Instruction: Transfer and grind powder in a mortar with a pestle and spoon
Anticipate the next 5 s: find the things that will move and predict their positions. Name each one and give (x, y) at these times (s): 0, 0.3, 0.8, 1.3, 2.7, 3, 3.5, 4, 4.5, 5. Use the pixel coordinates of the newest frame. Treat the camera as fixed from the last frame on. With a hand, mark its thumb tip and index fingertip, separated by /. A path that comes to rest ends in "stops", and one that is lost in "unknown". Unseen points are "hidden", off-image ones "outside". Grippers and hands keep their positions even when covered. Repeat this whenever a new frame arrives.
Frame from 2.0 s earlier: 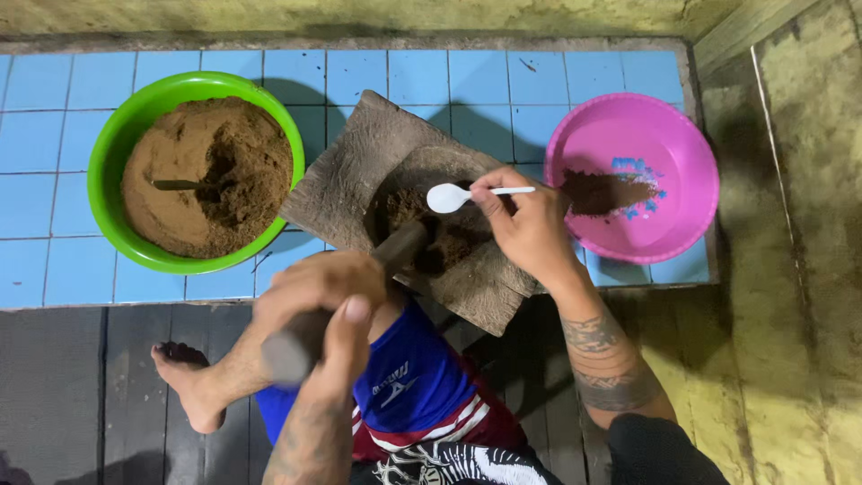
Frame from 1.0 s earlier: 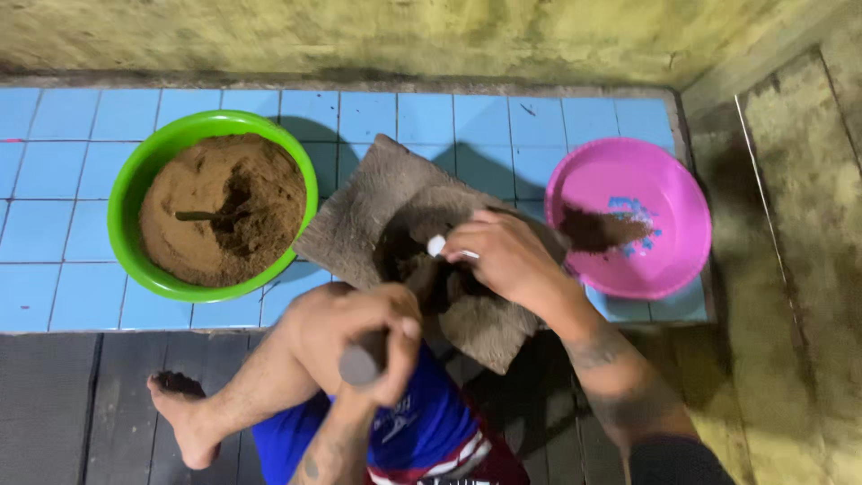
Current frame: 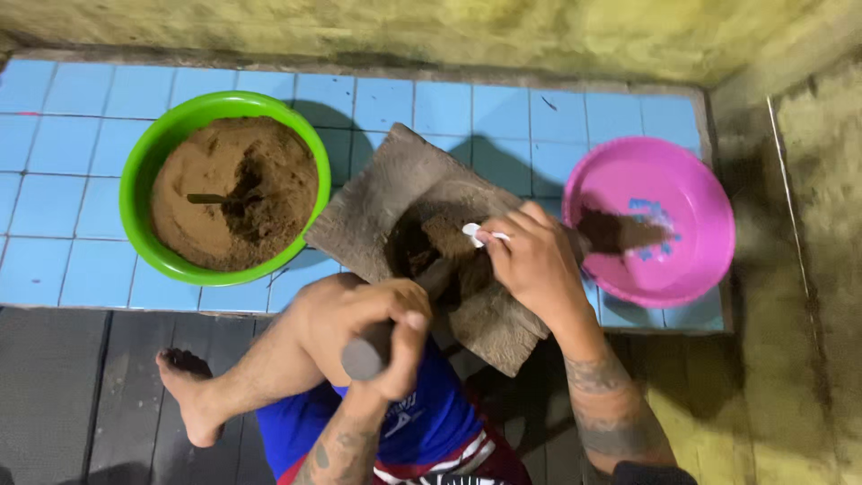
dark wooden pestle: (401, 313) (416, 306) (415, 305) (404, 306) (437, 301) (425, 350) (407, 357) (405, 377) (404, 358) (398, 366)
white plastic spoon: (486, 234) (473, 238) (503, 255) (497, 239) (491, 222) (484, 234) (474, 236) (480, 240) (494, 215) (481, 232)
left hand: (423, 314)/(412, 339) (445, 312)/(421, 336) (446, 307)/(430, 335) (431, 302)/(420, 329) (470, 295)/(449, 324) (449, 387)/(433, 414) (446, 376)/(431, 410) (443, 410)/(430, 439) (433, 393)/(420, 416) (417, 436)/(391, 446)
right hand: (483, 232)/(486, 237) (487, 255)/(460, 238) (489, 244)/(500, 263) (473, 233)/(489, 243) (496, 225)/(479, 215) (485, 236)/(476, 239) (471, 240)/(471, 251) (479, 241)/(475, 252) (502, 216)/(486, 217) (483, 231)/(475, 239)

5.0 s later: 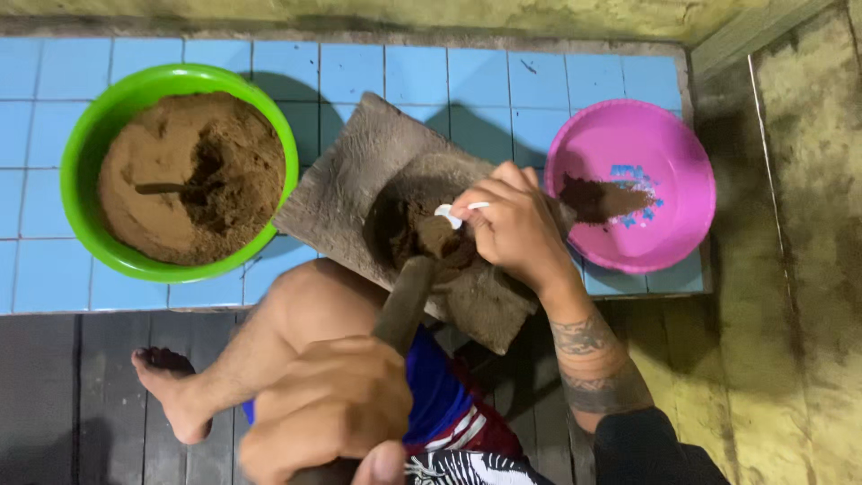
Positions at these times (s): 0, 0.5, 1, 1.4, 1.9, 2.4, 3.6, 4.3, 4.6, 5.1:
dark wooden pestle: (377, 370) (379, 341) (389, 321) (381, 364) (389, 355) (393, 351) (390, 300) (392, 358) (392, 294) (403, 310)
white plastic spoon: (463, 210) (481, 221) (465, 206) (466, 207) (460, 209) (465, 201) (457, 203) (454, 207) (474, 192) (454, 206)
left hand: (400, 451)/(376, 454) (421, 331)/(395, 366) (424, 319)/(418, 351) (421, 380)/(410, 408) (433, 371)/(410, 397) (437, 370)/(418, 392) (402, 293)/(401, 327) (428, 383)/(409, 413) (417, 288)/(404, 318) (436, 313)/(415, 337)
right hand: (465, 210)/(458, 218) (461, 218)/(472, 223) (451, 205)/(459, 209) (456, 208)/(454, 213) (470, 213)/(449, 213) (463, 199)/(455, 198) (457, 207)/(451, 210) (467, 214)/(449, 215) (470, 192)/(467, 194) (456, 218)/(440, 207)

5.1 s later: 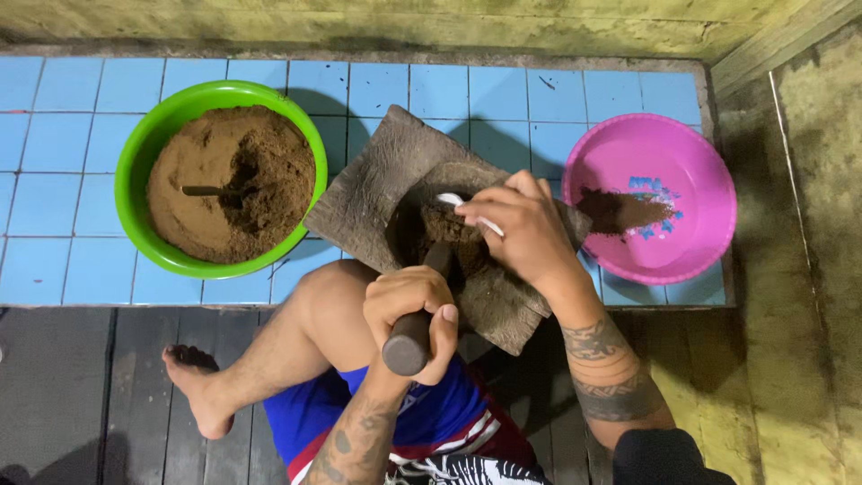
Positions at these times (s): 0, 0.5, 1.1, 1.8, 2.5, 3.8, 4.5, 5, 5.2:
dark wooden pestle: (423, 299) (415, 289) (407, 292) (417, 344) (421, 291) (425, 294) (421, 296) (417, 306) (419, 310)
white plastic spoon: (471, 212) (489, 205) (492, 214) (480, 223) (474, 222) (484, 203) (460, 218) (450, 219) (441, 226)
left hand: (453, 302)/(433, 326) (436, 287)/(425, 316) (424, 291)/(417, 326) (454, 362)/(438, 391) (444, 295)/(438, 328) (456, 294)/(437, 325) (431, 300)/(425, 327) (436, 309)/(425, 340) (441, 315)/(429, 346)
right hand: (473, 223)/(458, 212) (480, 206)/(480, 211) (488, 209)/(505, 226) (469, 218)/(476, 222) (472, 226)/(470, 235) (477, 202)/(473, 200) (456, 219)/(467, 221) (449, 210)/(454, 222) (424, 225)/(430, 229)

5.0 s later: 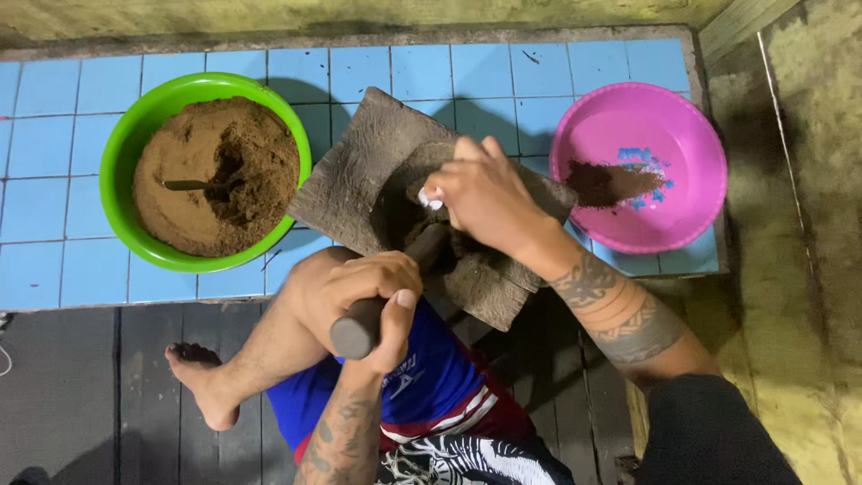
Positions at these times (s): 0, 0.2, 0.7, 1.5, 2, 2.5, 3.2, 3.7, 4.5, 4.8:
dark wooden pestle: (395, 283) (397, 286) (410, 279) (402, 314) (394, 311) (388, 310) (408, 273) (394, 281) (389, 274) (403, 268)
white plastic spoon: (432, 198) (422, 205) (422, 203) (472, 178) (462, 200) (461, 182) (453, 182) (458, 190) (464, 191) (489, 190)
left hand: (413, 284)/(406, 316) (417, 289)/(410, 321) (442, 291)/(429, 318) (432, 345)/(416, 364) (428, 332)/(418, 361) (429, 326)/(413, 355) (440, 280)/(422, 300) (418, 286)/(401, 307) (417, 275)/(407, 312) (432, 274)/(421, 303)
right hand: (431, 190)/(437, 201) (404, 205)/(412, 209) (418, 199)/(426, 208) (481, 180)/(465, 184) (471, 208)/(457, 212) (466, 186)/(451, 180) (464, 186)/(446, 180) (464, 191)/(455, 194) (464, 188)/(467, 200) (481, 169)/(487, 189)

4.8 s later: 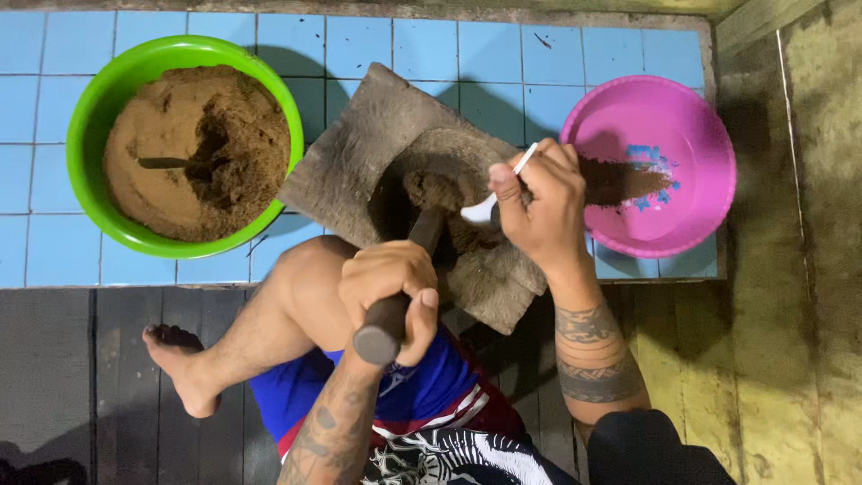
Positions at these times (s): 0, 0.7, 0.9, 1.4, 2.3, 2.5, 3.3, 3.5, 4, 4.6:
dark wooden pestle: (407, 276) (400, 293) (400, 301) (403, 318) (401, 283) (396, 288) (399, 284) (400, 284) (402, 284) (407, 286)
white plastic spoon: (501, 189) (481, 196) (490, 169) (472, 182) (466, 190) (479, 194) (514, 191) (524, 192) (603, 177) (731, 192)
left hand: (439, 286)/(424, 314) (431, 302)/(415, 337) (437, 318)/(414, 335) (442, 343)/(420, 370) (434, 288)/(417, 319) (428, 291)/(412, 321) (436, 290)/(415, 320) (435, 288)/(415, 321) (436, 290)/(416, 322) (439, 297)/(421, 323)
right hand: (494, 166)/(498, 187) (462, 184)/(479, 191) (497, 166)/(493, 168) (470, 182)/(471, 180) (465, 181)/(457, 194) (481, 195)/(469, 190) (527, 194)/(510, 181) (540, 194)/(525, 183) (631, 186)/(615, 166) (744, 198)/(737, 186)

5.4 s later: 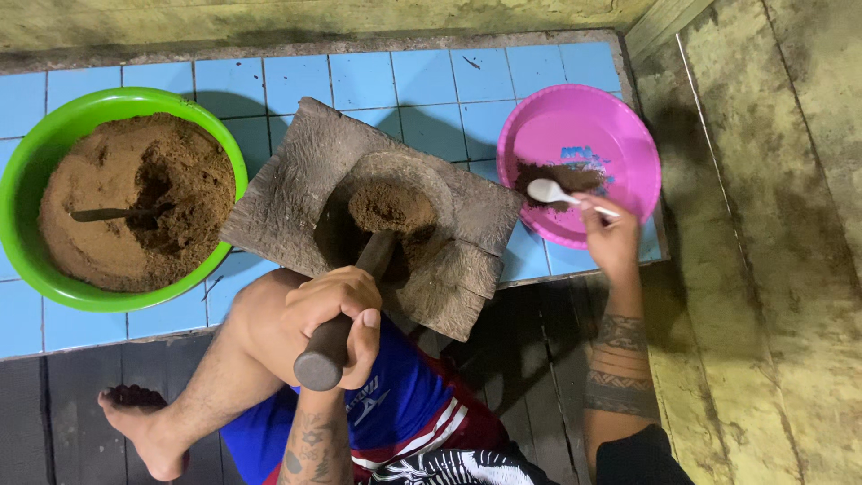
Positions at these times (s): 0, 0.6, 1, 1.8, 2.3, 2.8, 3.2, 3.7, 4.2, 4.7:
white plastic spoon: (572, 201) (623, 186) (571, 213) (592, 159) (619, 184) (617, 184) (590, 215) (578, 196) (623, 193) (572, 148)
right hand: (587, 205)/(578, 199) (623, 191)/(628, 187) (573, 223)/(573, 214) (600, 172)/(599, 165) (624, 187)/(626, 184) (621, 189)/(619, 184) (601, 210)/(595, 212) (587, 207)/(580, 199) (632, 200)/(632, 195) (581, 147)/(590, 148)

